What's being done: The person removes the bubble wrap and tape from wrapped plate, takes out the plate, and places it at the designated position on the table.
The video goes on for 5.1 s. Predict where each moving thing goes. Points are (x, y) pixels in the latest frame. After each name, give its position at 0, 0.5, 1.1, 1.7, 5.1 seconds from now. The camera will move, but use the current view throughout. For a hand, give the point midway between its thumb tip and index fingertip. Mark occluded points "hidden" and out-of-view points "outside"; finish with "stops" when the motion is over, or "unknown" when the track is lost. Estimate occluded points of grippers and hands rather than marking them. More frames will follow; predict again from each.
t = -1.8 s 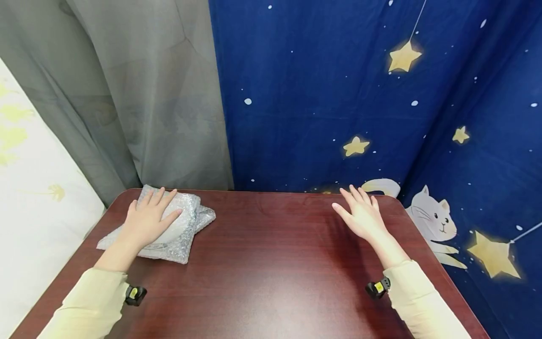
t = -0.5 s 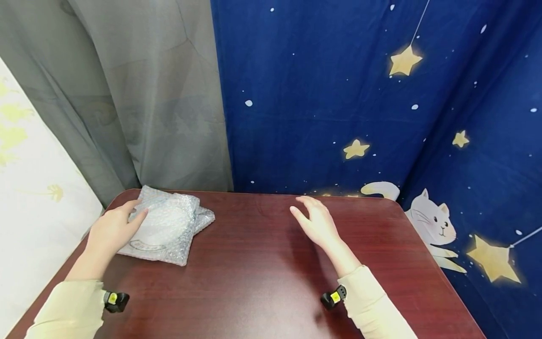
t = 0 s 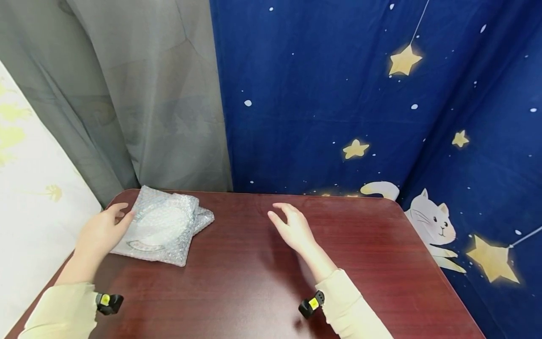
left hand: (124, 208) (118, 213) (113, 215) (111, 218) unknown
right hand: (266, 209) (246, 218) (226, 223) (208, 225) (187, 228)

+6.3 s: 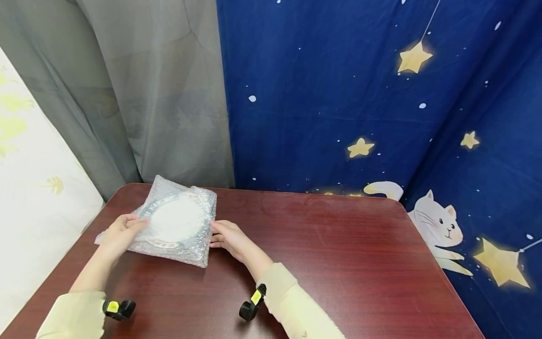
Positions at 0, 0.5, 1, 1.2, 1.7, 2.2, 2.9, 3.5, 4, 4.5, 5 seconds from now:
white plate with green lettered rim: (177, 219) (183, 218) (191, 221) (195, 224) (208, 227) (224, 230) (245, 236) (266, 236) (276, 236) (281, 234) (280, 233)
clear bubble wrap sheet: (176, 222) (182, 221) (190, 224) (194, 227) (207, 231) (223, 234) (245, 240) (265, 240) (275, 239) stops
left hand: (135, 220) (142, 220) (150, 224) (154, 226) (167, 228) (184, 230) (207, 236) (228, 240) (240, 242) (248, 243) (246, 241)
right hand: (203, 224) (209, 224) (219, 226) (223, 229) (231, 233) (246, 235) (266, 242) (284, 244) (292, 241) (298, 240) (297, 240)

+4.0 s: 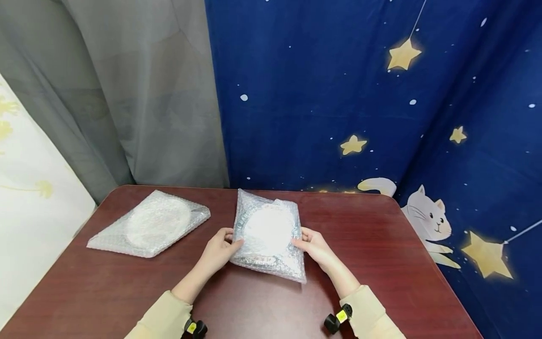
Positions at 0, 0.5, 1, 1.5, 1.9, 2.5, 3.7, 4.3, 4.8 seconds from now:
left hand: (234, 237) (242, 238) (241, 236) (243, 231) (245, 233) (245, 235) unknown

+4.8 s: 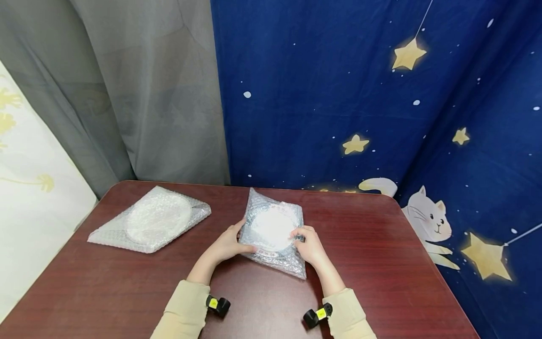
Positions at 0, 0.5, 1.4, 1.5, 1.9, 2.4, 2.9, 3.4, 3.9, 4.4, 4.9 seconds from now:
left hand: (246, 233) (245, 234) (245, 234) (245, 234) (244, 233) (244, 232) (243, 230) (245, 230) (242, 227) (236, 225) (229, 222)
right hand: (289, 242) (289, 244) (290, 248) (291, 248) (291, 248) (289, 244) (282, 241) (282, 238) (285, 235) (294, 225) (305, 221)

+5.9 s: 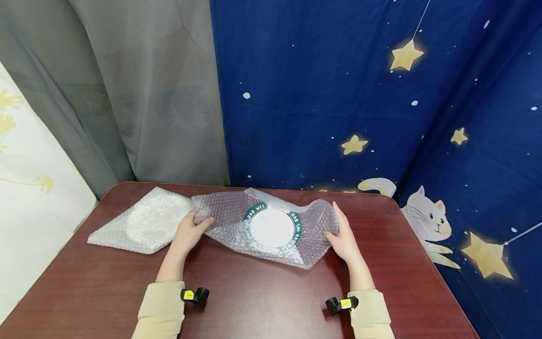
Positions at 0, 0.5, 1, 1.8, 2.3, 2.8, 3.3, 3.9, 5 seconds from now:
left hand: (198, 213) (188, 209) (187, 211) (203, 225) (215, 234) (219, 240) (220, 243) (219, 243) (224, 248)
right hand: (326, 218) (332, 220) (332, 227) (330, 233) (324, 233) (318, 237) (316, 239) stops

